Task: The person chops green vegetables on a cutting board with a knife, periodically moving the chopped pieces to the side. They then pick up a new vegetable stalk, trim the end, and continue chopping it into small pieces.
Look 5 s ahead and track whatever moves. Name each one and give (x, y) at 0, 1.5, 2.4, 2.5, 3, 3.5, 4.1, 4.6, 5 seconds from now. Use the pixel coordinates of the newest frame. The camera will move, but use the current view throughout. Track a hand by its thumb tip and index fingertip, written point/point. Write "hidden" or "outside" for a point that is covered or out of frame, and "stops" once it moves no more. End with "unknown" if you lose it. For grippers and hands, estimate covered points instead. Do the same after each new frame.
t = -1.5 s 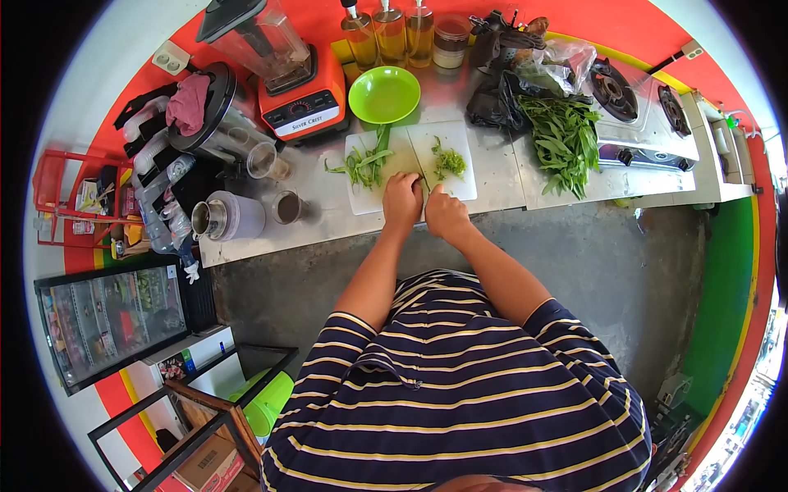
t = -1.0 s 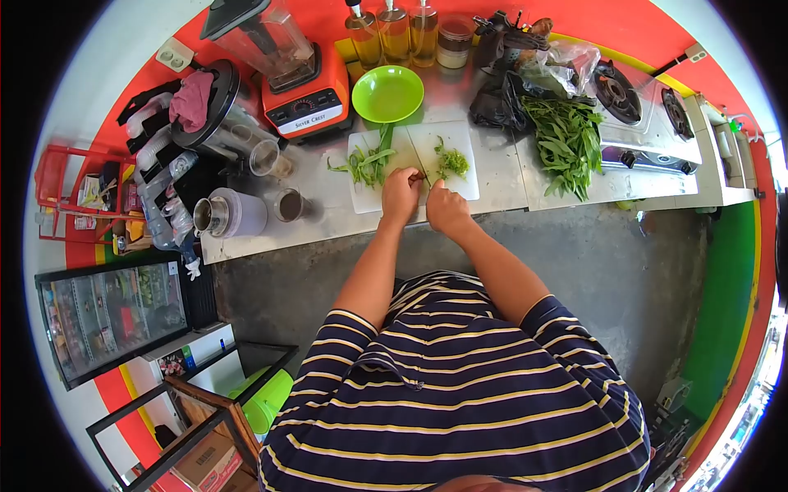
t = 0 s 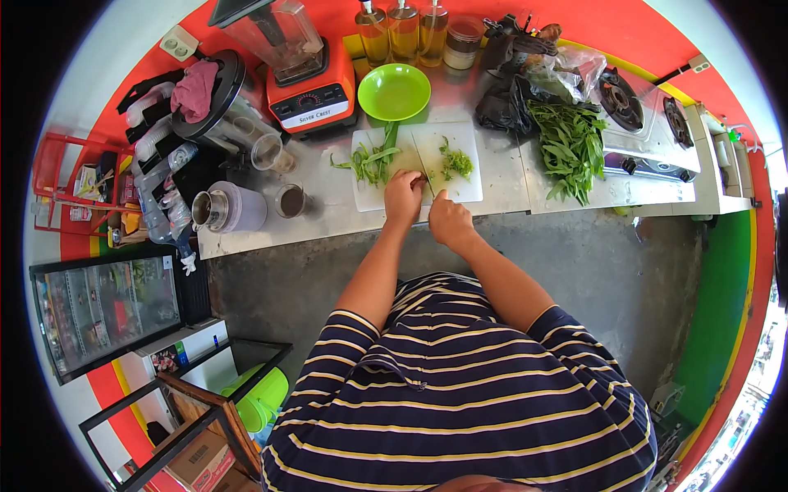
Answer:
kitchen knife: (427, 178) (423, 174) (421, 179) (420, 173) (444, 170) (426, 175) stops

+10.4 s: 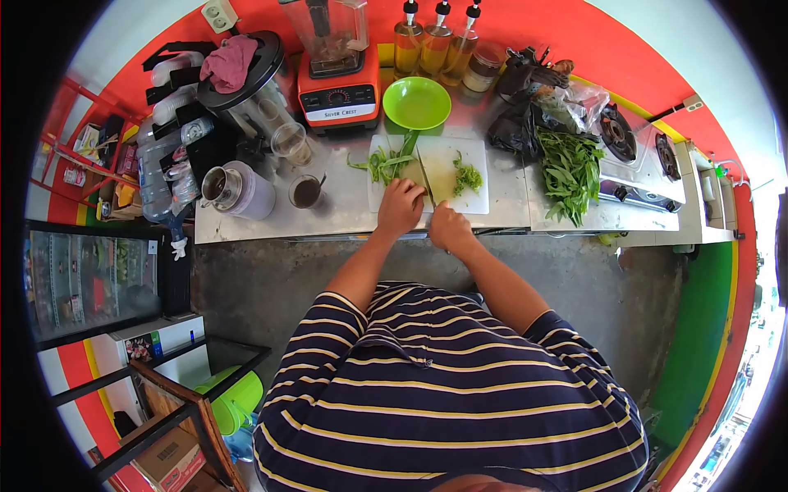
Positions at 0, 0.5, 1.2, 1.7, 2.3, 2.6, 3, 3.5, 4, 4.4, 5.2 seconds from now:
kitchen knife: (430, 188) (427, 193) (427, 191) (426, 194) (424, 193) (423, 196) (445, 194) (427, 195) (423, 187) (423, 187) (466, 192)
left hand: (421, 195)/(424, 189) (421, 194)/(421, 190) (421, 194)/(420, 189) (419, 196)/(420, 190) (419, 196)/(418, 190) (416, 196)/(416, 186) (418, 193)/(417, 187) (419, 192)/(419, 185) (419, 192)/(418, 184) (418, 192)/(418, 186) (407, 191)/(406, 185)
right hand: (438, 221)/(445, 212) (434, 225)/(441, 216) (436, 224)/(443, 214) (436, 226)/(442, 218) (436, 221)/(442, 211) (431, 227)/(439, 217) (448, 223)/(456, 216) (432, 224)/(441, 217) (432, 217)/(440, 209) (433, 217)/(441, 209) (469, 224)/(477, 214)

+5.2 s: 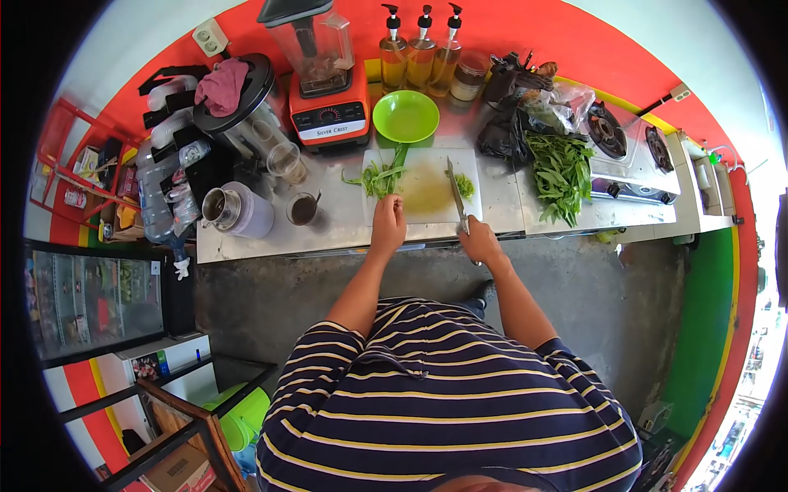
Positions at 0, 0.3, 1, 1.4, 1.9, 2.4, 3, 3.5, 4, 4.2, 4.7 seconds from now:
kitchen knife: (458, 200) (447, 210) (506, 191) (536, 187) (523, 183) (453, 147) (412, 130) (416, 147) (445, 178) (441, 189) (433, 197)
long green vegetable stalk: (352, 181) (352, 181) (351, 169) (367, 168) (362, 157) (402, 178) (408, 162) (411, 172) (422, 193) stops
left hand: (400, 203)/(400, 198) (389, 198)/(386, 190) (378, 174)/(375, 167) (372, 164)/(371, 163) (366, 167)/(362, 163) (407, 175)/(380, 161) (395, 157)/(379, 142) (409, 170)/(409, 173) (422, 191)/(421, 186) stops
right hand: (463, 232)/(471, 222) (457, 240)/(461, 229) (502, 213)/(506, 215) (528, 209)/(531, 211) (517, 204)/(519, 205) (453, 179)/(453, 174) (415, 156)/(419, 158) (415, 170)/(419, 172) (449, 193)/(455, 200) (448, 204)/(458, 208) (438, 214)/(447, 216)

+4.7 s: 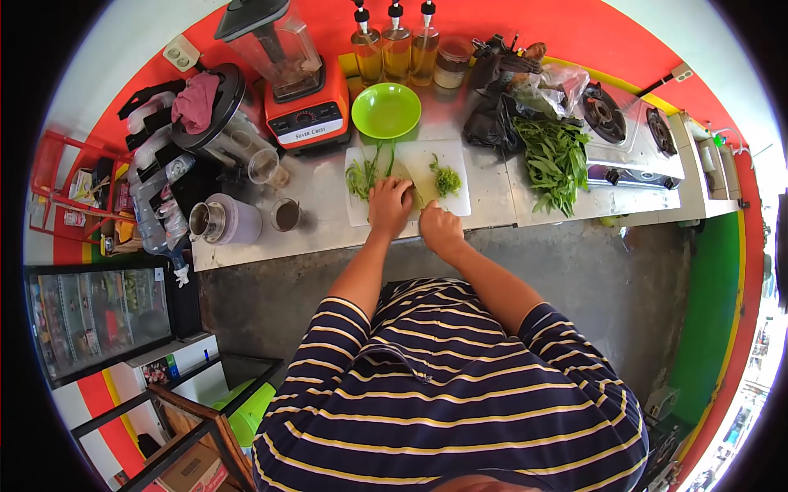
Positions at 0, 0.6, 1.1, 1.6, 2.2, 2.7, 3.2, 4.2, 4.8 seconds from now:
kitchen knife: (417, 193) (414, 185) (414, 191) (412, 198) (411, 194) (410, 197) (409, 196) (409, 198) (435, 185)

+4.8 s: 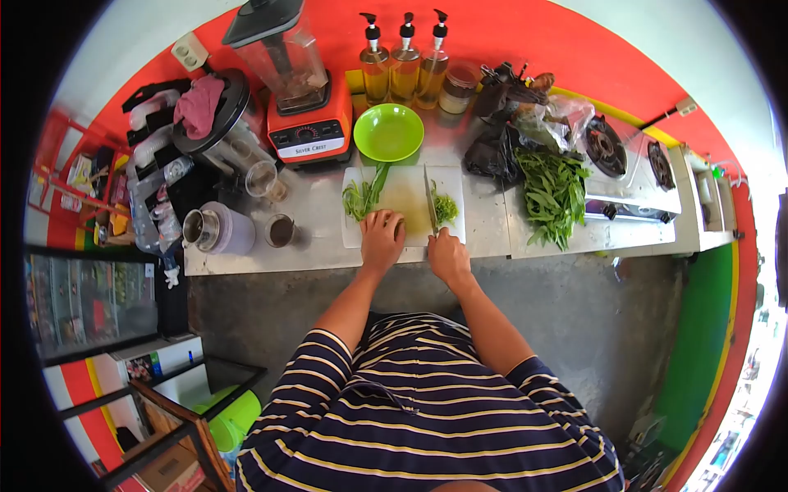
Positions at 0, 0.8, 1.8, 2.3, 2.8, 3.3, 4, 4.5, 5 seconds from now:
kitchen knife: (432, 213) (405, 216) (402, 224) (402, 222) (399, 220) (434, 214) (440, 213) (424, 220) (423, 222)
long green vegetable stalk: (403, 221) (401, 223) (397, 225) (397, 230) (395, 228) (395, 229) (422, 224) stops
left hand: (403, 223)/(401, 216) (401, 223)/(401, 219) (400, 223)/(399, 218) (398, 227)/(398, 221) (397, 226)/(395, 221) (397, 224)/(395, 218) (421, 222)/(422, 219) stops
right hand: (431, 236)/(442, 238) (410, 239)/(422, 238) (415, 250)/(421, 244) (413, 250)/(419, 243) (407, 243)/(417, 240) (434, 235)/(446, 236) (447, 236)/(457, 238) (431, 243)/(440, 239) (435, 250)/(440, 243)

